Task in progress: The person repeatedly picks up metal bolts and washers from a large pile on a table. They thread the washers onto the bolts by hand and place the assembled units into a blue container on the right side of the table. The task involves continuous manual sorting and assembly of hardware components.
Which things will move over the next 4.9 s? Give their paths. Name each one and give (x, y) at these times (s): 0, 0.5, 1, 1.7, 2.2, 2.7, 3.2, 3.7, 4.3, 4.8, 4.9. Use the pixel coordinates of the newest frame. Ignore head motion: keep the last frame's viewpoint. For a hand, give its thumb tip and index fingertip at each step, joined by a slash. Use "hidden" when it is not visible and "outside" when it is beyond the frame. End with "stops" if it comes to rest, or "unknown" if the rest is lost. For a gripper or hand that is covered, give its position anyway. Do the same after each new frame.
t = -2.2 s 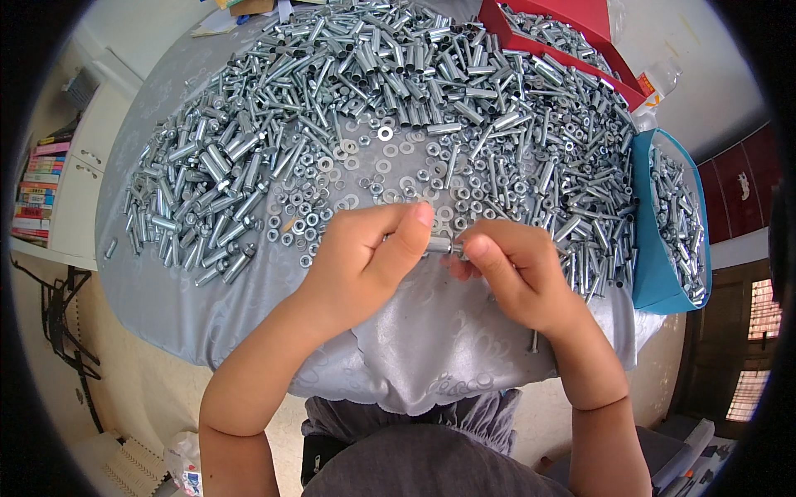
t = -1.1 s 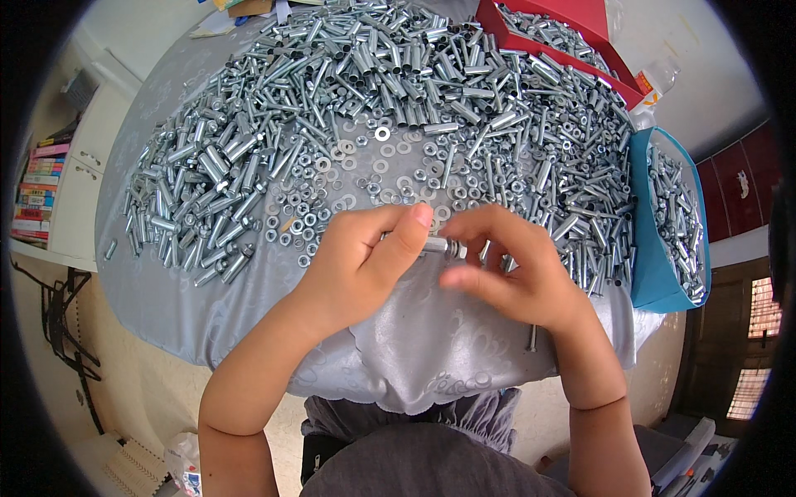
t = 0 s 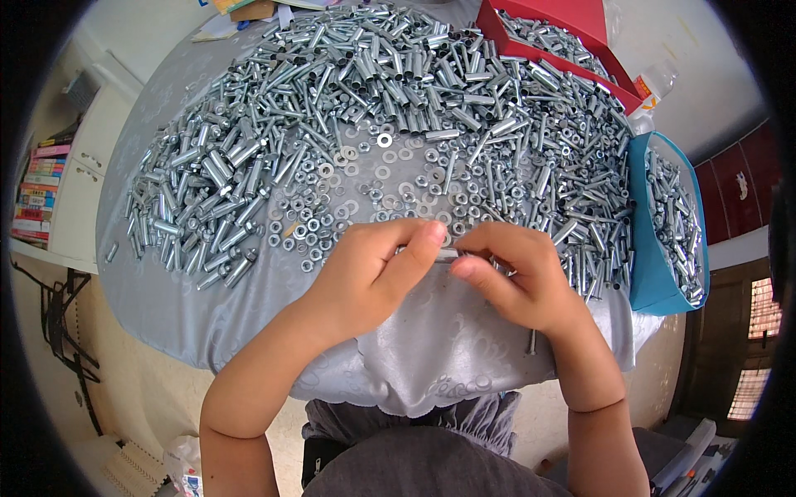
left hand: (443, 236)/(432, 259) (437, 231)/(431, 251) (433, 226)/(429, 252) (443, 235)/(431, 260) (444, 236)/(424, 263) (450, 243)/(434, 262) (450, 244)/(428, 263) (333, 164)/(354, 221) (331, 141)/(341, 147) (399, 245)/(392, 221) (400, 247)/(392, 224)
right hand: (459, 274)/(464, 259) (451, 280)/(460, 261) (462, 268)/(457, 253) (455, 290)/(453, 265) (454, 272)/(467, 260) (464, 262)/(471, 274) (460, 261)/(468, 268) (493, 225)/(478, 257) (495, 212)/(487, 230) (476, 225)/(476, 235) (476, 224)/(479, 231)

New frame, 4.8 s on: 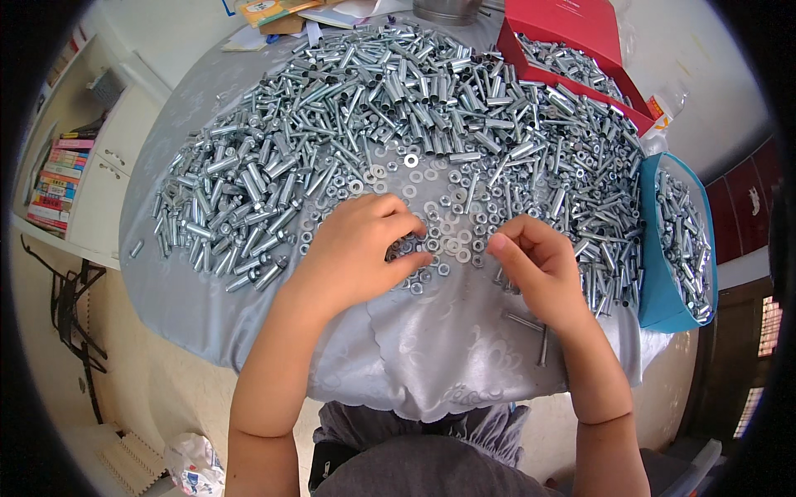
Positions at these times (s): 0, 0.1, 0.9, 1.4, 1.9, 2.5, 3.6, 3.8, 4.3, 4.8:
threaded steel bolt: hidden hidden hidden (522, 218) (521, 212) (571, 188) hidden hidden (489, 253) (486, 250)
left hand: (422, 258)/(415, 236) (422, 261)/(416, 240) (424, 253)/(412, 244) (425, 250)/(411, 240) (418, 237)/(405, 229) (527, 490)/(496, 494) (398, 144)/(386, 148) (414, 168)/(402, 169) (493, 270)/(492, 225) (484, 237)/(502, 240)
right hand: (493, 242)/(493, 251) (493, 242)/(495, 248) (505, 277)/(495, 270) (517, 231)/(515, 219) (519, 226)/(523, 212) (572, 187)/(578, 177) (562, 207)/(564, 195) (554, 210)/(567, 197) (501, 242)/(502, 229) (552, 226)/(534, 242)

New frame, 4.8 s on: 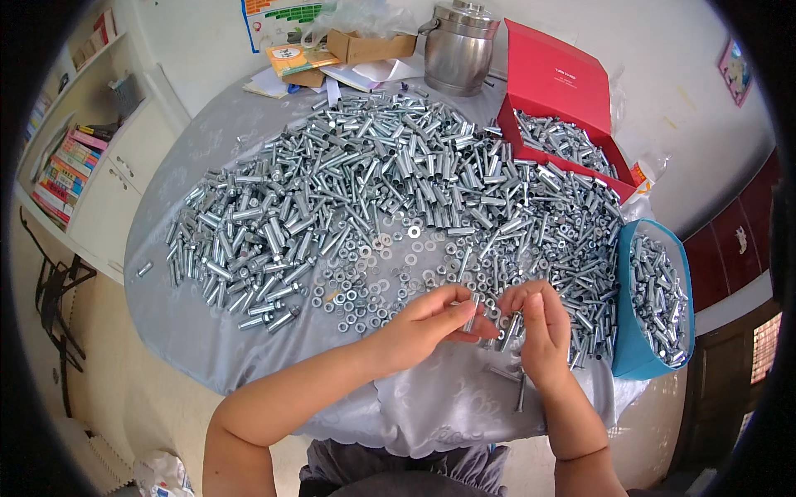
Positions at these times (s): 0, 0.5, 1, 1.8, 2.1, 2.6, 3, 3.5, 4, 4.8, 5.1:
threaded steel bolt: (471, 313) (475, 318) (476, 322) (464, 286) (450, 272) (430, 293) (405, 278) (403, 262) (415, 269) (444, 302) (444, 299)
steel expansion sleeve: hidden hidden (490, 323) (461, 289) (448, 276) (430, 293) (404, 270) (402, 257) (413, 263) (443, 300) (444, 298)
left hand: (471, 303)/(486, 305) (475, 320)/(476, 312) (480, 340)/(485, 321) (467, 304)/(470, 265) (455, 287)/(458, 260) (436, 262)/(422, 265) (408, 237)/(399, 248) (400, 224)/(396, 233) (411, 227)/(409, 235) (445, 269)/(438, 276) (443, 266)/(438, 279)
right hand: (528, 294)/(512, 307) (542, 274)/(529, 291) (539, 278)/(506, 276) (497, 306)/(498, 274) (490, 313)/(490, 296) (493, 319)/(496, 304) (449, 351)/(435, 325) (405, 350)/(395, 329) (432, 331)/(429, 320) (450, 327)/(461, 312) (454, 331)/(457, 314)

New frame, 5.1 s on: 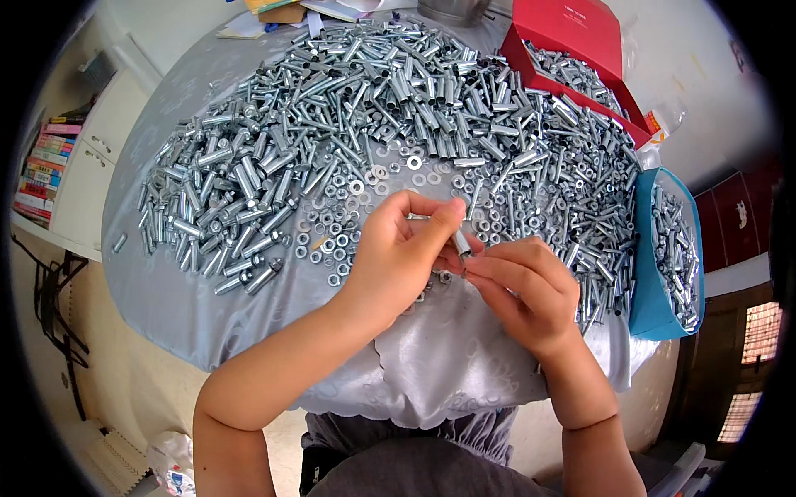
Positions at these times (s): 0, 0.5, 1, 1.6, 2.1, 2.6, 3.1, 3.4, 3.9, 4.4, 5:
threaded steel bolt: (460, 242) (467, 246) (477, 260) (359, 182) (361, 181) (460, 254) (468, 276) (467, 281) (466, 270) (451, 260) (439, 239)
steel expansion sleeve: (460, 241) (466, 245) (472, 260) (355, 184) (360, 181) (455, 253) (464, 276) (463, 280) (463, 269) (448, 259) (437, 239)
flat steel washer: (466, 260) (475, 259) (494, 261) (374, 173) (381, 170) (475, 256) (481, 278) (479, 283) (478, 273) (466, 260) (454, 239)
small spring washer: hidden hidden hidden hidden hidden (505, 275) (513, 289) (503, 288) (490, 277) (471, 262) (459, 239)
left hand: (458, 200)/(451, 217) (463, 199)/(457, 229) (460, 196)/(464, 277) (283, 129)/(335, 216) (290, 125)/(341, 215) (437, 176)/(422, 276) (454, 213)/(438, 296) (455, 212)/(436, 295) (453, 210)/(427, 287) (435, 191)/(426, 278) (425, 172)/(407, 263)
right hand: (471, 282)/(478, 261) (488, 277)/(491, 261) (495, 268)/(505, 247) (492, 252)/(486, 237) (436, 231)/(439, 218) (502, 278)/(500, 269) (505, 291)/(510, 278) (498, 291)/(503, 273) (490, 289)/(495, 268) (482, 291)/(491, 259) (490, 262)/(497, 232)

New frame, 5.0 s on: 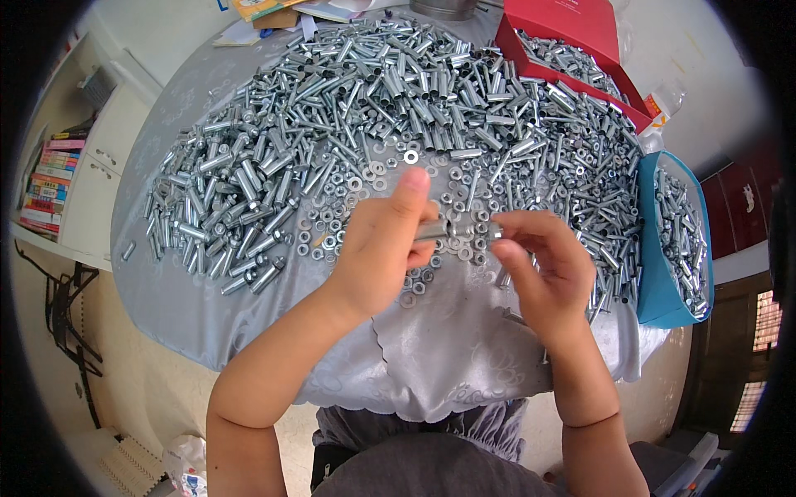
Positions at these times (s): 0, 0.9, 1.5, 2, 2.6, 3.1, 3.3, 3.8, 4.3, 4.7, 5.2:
threaded steel bolt: (434, 230) (454, 254) (458, 264) (459, 279) (462, 275) (461, 275) (464, 279) (465, 272) (466, 276) (416, 211) hidden
steel expansion sleeve: (432, 230) (453, 254) (457, 264) (458, 279) (461, 275) (460, 275) (463, 279) (464, 272) (464, 276) (414, 211) hidden
flat steel washer: (449, 229) (467, 258) (469, 268) (471, 284) (474, 278) (474, 277) (476, 283) (477, 275) (475, 280) hidden hidden
small spring washer: (454, 229) (473, 258) (474, 274) (475, 286) (478, 279) (478, 278) (480, 285) (480, 276) (479, 281) hidden hidden
steel hex nut: (495, 231) (481, 257) (483, 269) (480, 290) (485, 280) (485, 278) (484, 287) (485, 278) (483, 282) hidden hidden
left hand: (415, 164)/(404, 255) (452, 203)/(411, 263) (454, 221)/(415, 265) (469, 238)/(420, 272) (469, 233)/(419, 272) (469, 231)/(419, 274) (471, 234)/(424, 274) (469, 229)/(426, 273) (471, 238)/(435, 274) (395, 163)/(392, 228) (211, 113)/(242, 134)
right hand: (489, 252)/(494, 221) (477, 264)/(478, 257) (479, 271)/(497, 287) (468, 291)/(476, 287) (455, 306)/(468, 265) (462, 294)/(481, 270) (460, 300)/(479, 271) (462, 295)/(478, 266) (450, 297)/(469, 272) (469, 289)/(482, 272) (515, 231)/(513, 238)

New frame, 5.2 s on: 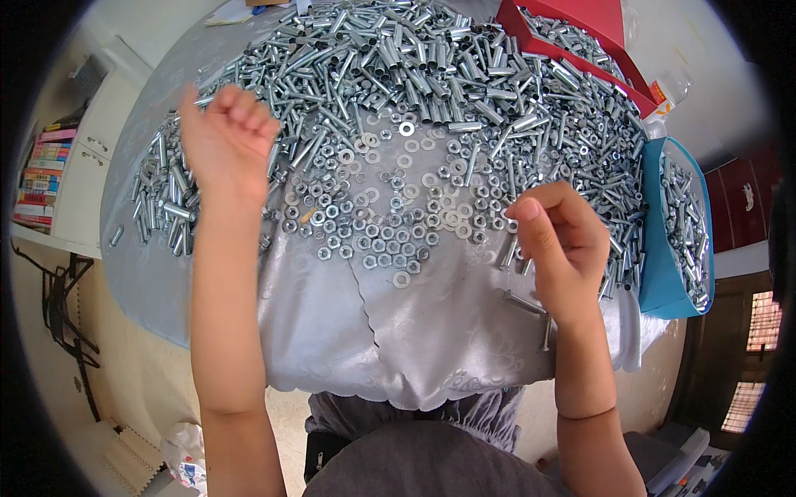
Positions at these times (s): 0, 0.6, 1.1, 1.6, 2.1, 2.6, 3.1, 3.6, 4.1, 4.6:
threaded steel bolt: hidden hidden hidden hidden hidden hidden hidden (496, 218) (482, 220) (476, 217)
steel expansion sleeve: hidden hidden hidden hidden hidden hidden hidden (530, 210) (497, 230) (517, 217)
left hand: (196, 87)/(227, 106) (372, 140)/(365, 123) (383, 147)/(376, 133) (381, 122)/(371, 118) (380, 117)/(365, 112) (383, 118)/(369, 122) (397, 133)/(380, 137) (482, 253)/(482, 234) (453, 218)/(430, 229) (450, 212)/(433, 225)
right hand: (518, 207)/(516, 215) (518, 192)/(521, 198) (502, 195)/(508, 179) (451, 231)/(473, 124) (463, 206)/(456, 131) (466, 173)/(462, 158) (499, 196)/(491, 182) (499, 221)/(496, 203) (516, 226)/(490, 179) (504, 228)/(499, 186)

